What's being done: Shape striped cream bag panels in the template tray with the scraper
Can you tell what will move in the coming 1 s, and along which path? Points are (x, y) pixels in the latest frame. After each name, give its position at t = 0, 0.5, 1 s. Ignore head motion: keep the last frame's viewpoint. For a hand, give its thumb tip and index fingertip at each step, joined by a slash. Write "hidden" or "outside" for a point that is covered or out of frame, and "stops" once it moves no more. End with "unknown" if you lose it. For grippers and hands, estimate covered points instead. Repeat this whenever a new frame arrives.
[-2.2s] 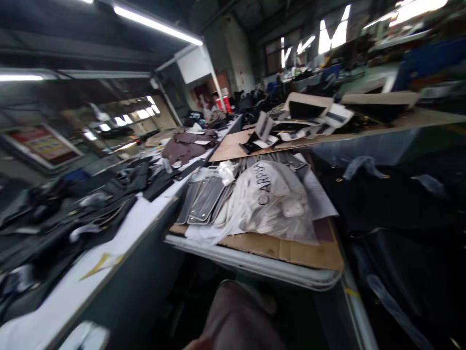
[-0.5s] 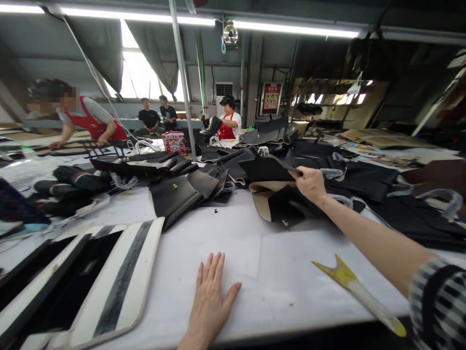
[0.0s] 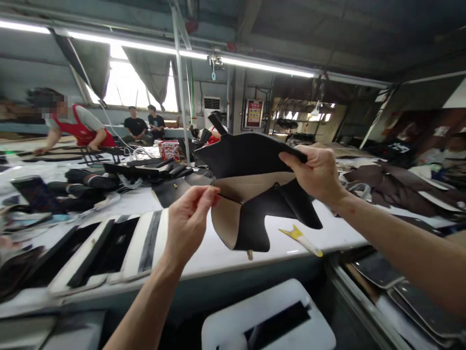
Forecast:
left hand: (215, 192)/(220, 192) outside/(137, 310) unknown

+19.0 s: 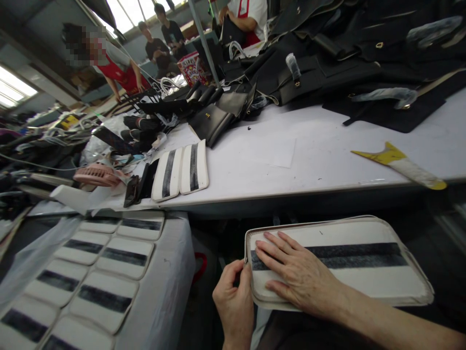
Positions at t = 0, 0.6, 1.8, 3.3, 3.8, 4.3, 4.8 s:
black leather bag shell: (306, 329) (307, 330) (295, 318) hidden hidden (409, 312) (412, 310)
cream panel with dark stripe: (335, 261) (336, 261) (324, 254) (317, 248) (322, 249) (325, 248) (321, 245)
left hand: (249, 266)/(249, 265) (251, 271)/(257, 268) (243, 253)/(246, 262) (399, 297)/(409, 264) (411, 295)/(420, 268) (401, 274)/(429, 267) (410, 275)/(419, 256)

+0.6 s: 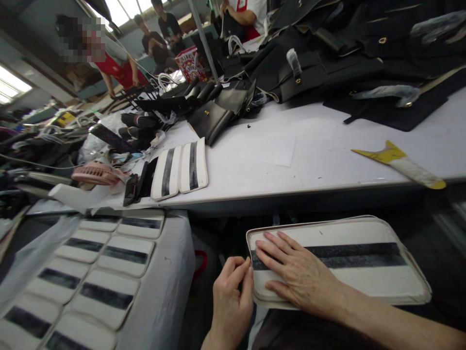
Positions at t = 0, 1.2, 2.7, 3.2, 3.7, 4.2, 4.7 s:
black leather bag shell: (306, 329) (294, 316) hidden hidden (406, 311) (409, 309) (401, 303)
cream panel with dark stripe: (335, 261) (323, 254) (316, 248) (322, 249) (324, 248) (320, 245) (317, 242)
left hand: (251, 270)/(257, 268) (243, 253)/(245, 261) (397, 297)/(408, 264) (409, 295)/(418, 269) (399, 274)/(428, 267) (408, 276)/(418, 256) (405, 276)/(413, 254)

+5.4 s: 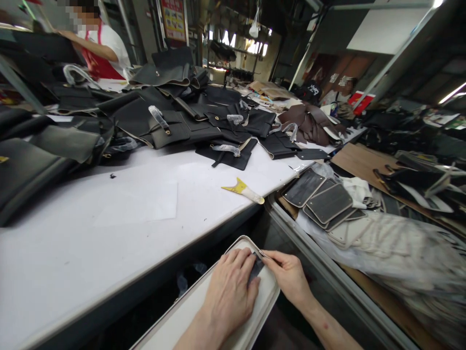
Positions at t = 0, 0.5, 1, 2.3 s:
black leather bag shell: (275, 319) (275, 322) (276, 332) (274, 275)
cream panel with dark stripe: (211, 309) (210, 311) (207, 319) (241, 275)
left hand: (258, 278)/(260, 260) (251, 277)/(257, 258) (253, 282)/(265, 253) (246, 269)/(258, 262)
right hand: (262, 257)/(256, 252) (265, 260)/(257, 252) (269, 268)/(256, 260) (253, 269)/(259, 255)

